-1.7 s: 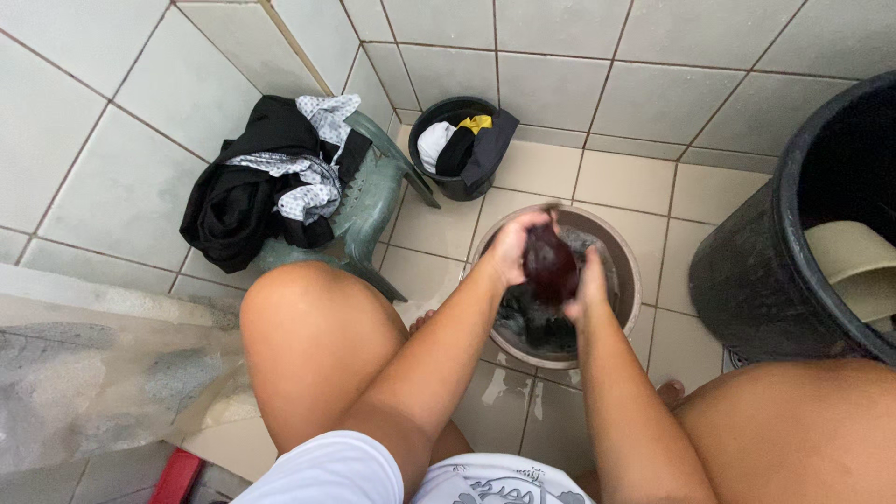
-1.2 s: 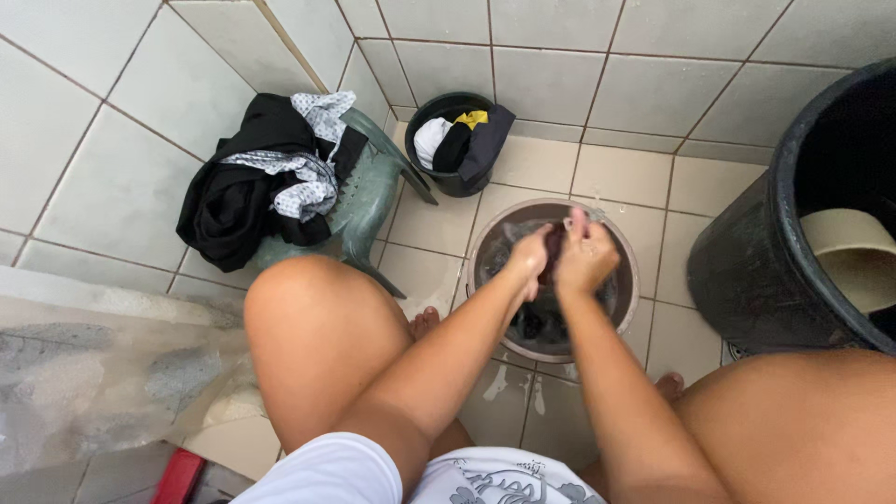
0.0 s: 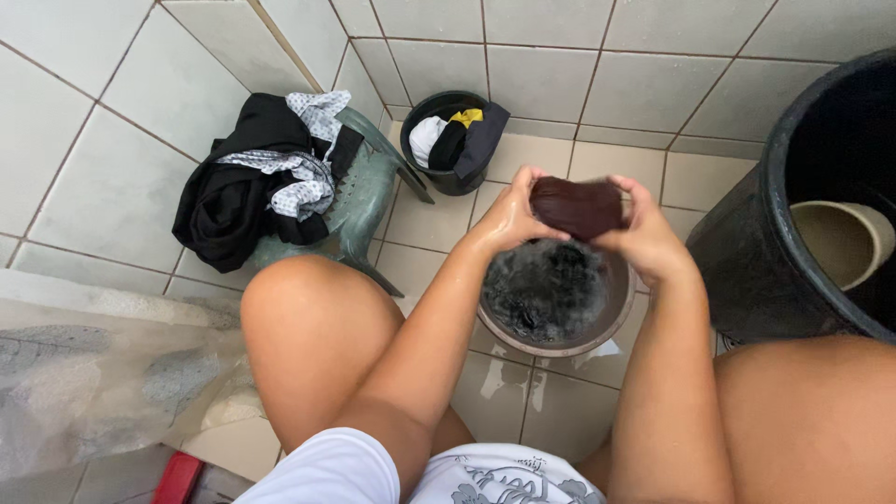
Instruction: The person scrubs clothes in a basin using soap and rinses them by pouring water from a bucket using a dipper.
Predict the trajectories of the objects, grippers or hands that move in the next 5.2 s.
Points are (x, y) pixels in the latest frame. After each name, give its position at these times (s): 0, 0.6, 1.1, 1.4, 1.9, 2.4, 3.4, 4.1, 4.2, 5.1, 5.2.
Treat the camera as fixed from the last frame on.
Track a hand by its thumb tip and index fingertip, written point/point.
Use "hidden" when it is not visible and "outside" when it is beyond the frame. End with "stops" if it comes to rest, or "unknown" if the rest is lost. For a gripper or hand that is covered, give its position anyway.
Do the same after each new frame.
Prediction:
maroon cloth: (577, 207) (565, 210) (553, 231) (522, 172) (443, 152) stops
small black cloth: (543, 287) (543, 287) (543, 287) (543, 287) (539, 300) (541, 249) (562, 220) (541, 280) (538, 282) (533, 281) (537, 287)
left hand: (564, 239)/(553, 183) (593, 209)/(590, 200) (549, 179)/(556, 204) (473, 209)/(484, 211) (533, 313)/(536, 300) (536, 209)/(544, 226) (502, 202)/(546, 211) (515, 309)/(516, 302) (515, 305)/(515, 295) (514, 281)/(513, 280) (514, 306)/(515, 299)
right hand: (587, 242)/(602, 183) (541, 227)/(552, 210) (532, 252)/(544, 219) (533, 201)/(541, 182) (551, 304)/(550, 293) (547, 256)/(550, 206) (598, 207)/(582, 196) (553, 323)/(550, 311) (550, 308)/(549, 298) (553, 279)/(554, 284) (547, 305)/(551, 306)

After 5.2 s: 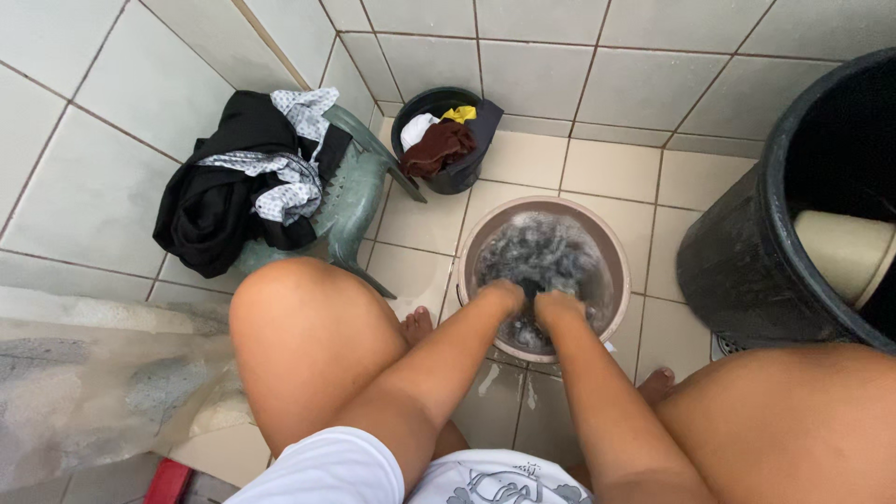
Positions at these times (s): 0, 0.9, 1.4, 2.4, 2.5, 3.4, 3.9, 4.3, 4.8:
small black cloth: (532, 287) (530, 282) (538, 294) (545, 224) (543, 226) (474, 128) (410, 120) stops
bundle of black and white patterned clothing: (244, 179) (244, 179) (244, 179) (244, 179) (244, 179) (244, 179) (252, 176) (263, 177) (515, 219)
left hand: (508, 304)/(510, 297) (538, 250)/(533, 234) (521, 323)/(523, 270) (516, 168)/(536, 185) (514, 174)/(537, 194) (427, 166)/(447, 178) (273, 214)/(270, 233) (283, 238)/(280, 256) (448, 161)/(459, 159)
right hand: (542, 303)/(545, 305) (542, 265)/(542, 261) (534, 284)/(536, 276) (569, 213)/(559, 206) (570, 212)/(569, 212) (500, 111)/(495, 118) (284, 210)/(259, 133) (285, 189)/(280, 173) (525, 153)/(505, 154)

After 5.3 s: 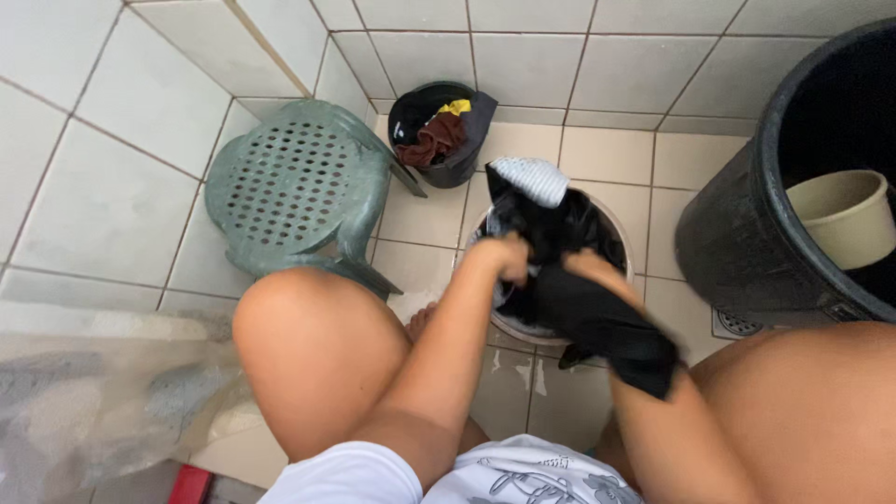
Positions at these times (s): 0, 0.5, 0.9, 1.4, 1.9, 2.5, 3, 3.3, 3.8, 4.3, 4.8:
bundle of black and white patterned clothing: (563, 259) (553, 274) (556, 274) (560, 250) (559, 269) (548, 269) (554, 230) (537, 265) (536, 271) (562, 229) (536, 264)
left hand: (518, 287)/(521, 260) (529, 293)/(522, 291) (522, 267)/(535, 265) (508, 221)/(542, 196) (532, 308)/(540, 287) (525, 273)/(538, 262) (509, 219)/(504, 197) (507, 296)/(527, 259) (523, 296)/(527, 275) (508, 229)/(511, 185) (529, 283)/(534, 264)
right hand: (575, 276)/(585, 257) (530, 259)/(542, 249) (555, 286)/(562, 286) (604, 201)/(610, 181) (553, 298)/(557, 289) (588, 241)/(581, 246) (619, 175)/(606, 176) (549, 281)/(550, 261) (536, 282)/(539, 273) (627, 206)/(623, 159) (531, 284)/(547, 272)

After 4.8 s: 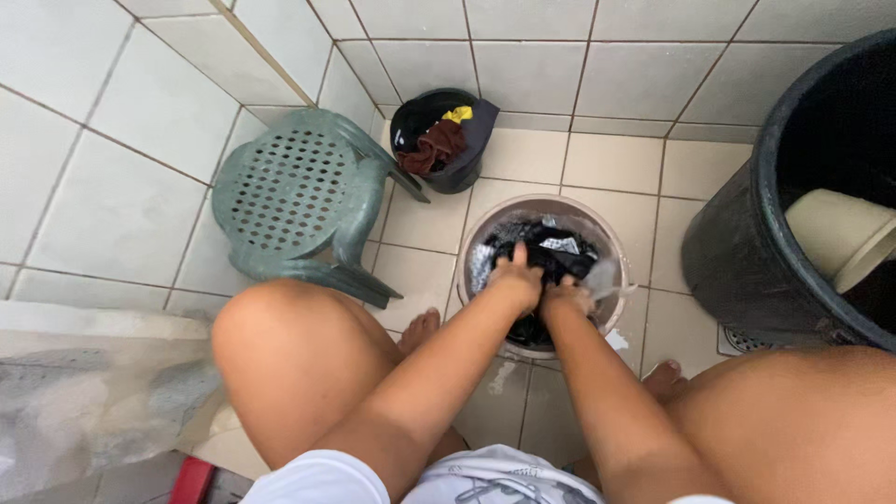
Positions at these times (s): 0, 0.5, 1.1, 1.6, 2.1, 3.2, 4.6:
bundle of black and white patterned clothing: (539, 273) (539, 285) (537, 252) (530, 277) (552, 274) (531, 221) (548, 236)
left hand: (531, 293)/(537, 273) (523, 311)/(528, 299) (536, 239)/(552, 200) (529, 293)/(533, 275) (538, 286)/(540, 270) (523, 161)/(516, 128) (531, 226)/(571, 164)
right hand: (535, 293)/(552, 281) (552, 281)/(553, 267) (518, 248)/(558, 163) (529, 289)/(535, 274) (577, 255)/(585, 247) (600, 231)/(587, 228) (562, 307)/(579, 223)

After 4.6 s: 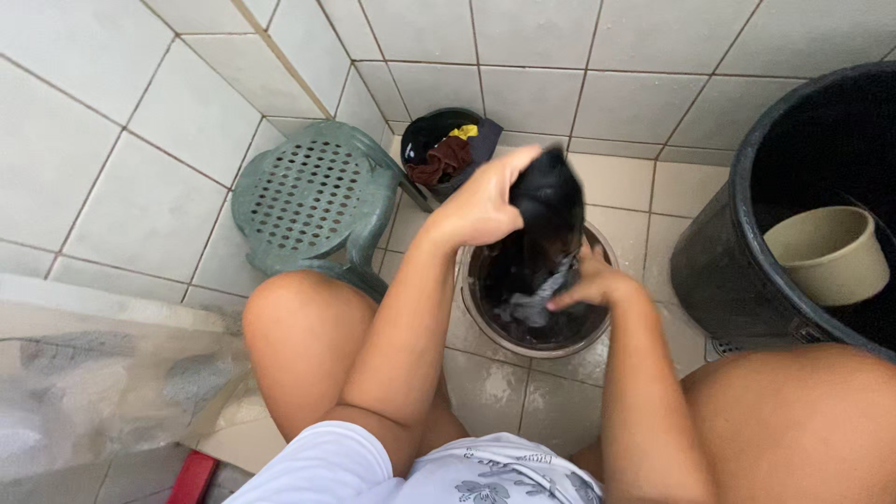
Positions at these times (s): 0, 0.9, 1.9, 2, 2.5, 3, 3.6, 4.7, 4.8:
bundle of black and white patterned clothing: (543, 235) (540, 273) (553, 257) (543, 281) (546, 286) (540, 281) (593, 210) (543, 208) (551, 213)
left hand: (527, 217)/(561, 163) (529, 309)/(529, 297) (530, 267)/(544, 215) (526, 285)/(529, 264) (526, 317)/(520, 302) (518, 330)/(514, 308) (600, 200)/(603, 101) (483, 149)/(516, 131) (489, 165)/(524, 155)
right hand: (556, 307)/(573, 230) (521, 305)/(531, 278) (559, 296)/(586, 198) (549, 317)/(579, 230) (516, 326)/(532, 287) (545, 338)/(547, 317) (527, 261)/(593, 219) (623, 212)/(548, 207) (609, 200)/(567, 189)

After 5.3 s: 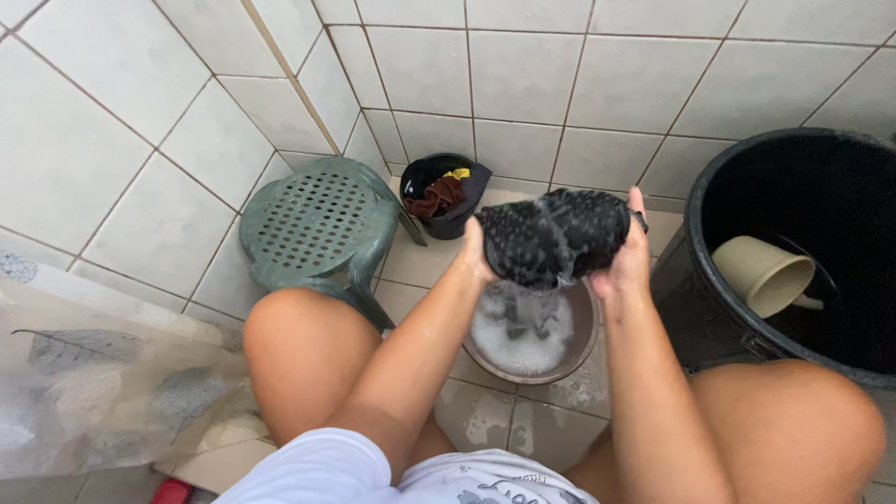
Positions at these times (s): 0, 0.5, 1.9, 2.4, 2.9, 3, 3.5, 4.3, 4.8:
bundle of black and white patterned clothing: (552, 241) (514, 271) (503, 181) (448, 168) stops
brown plastic bucket: (526, 318) (526, 318) (526, 318) (526, 318) (526, 318) (526, 318) (529, 315) (528, 296) (522, 316)
left hand: (487, 213)/(524, 218) (536, 223)/(544, 239) (440, 147)/(471, 154) (387, 134)/(383, 145) (540, 331)/(518, 322) (553, 397)/(534, 379) (562, 395)/(558, 380) (522, 300)/(530, 295) (500, 280)/(507, 270)
right hand: (615, 213)/(612, 199) (501, 303)/(497, 273) (572, 149)/(548, 141) (511, 150)/(494, 164) (582, 257)/(578, 257) (583, 259)/(578, 259) (579, 284)/(577, 282) (552, 298)/(554, 280) (547, 313)/(550, 293)

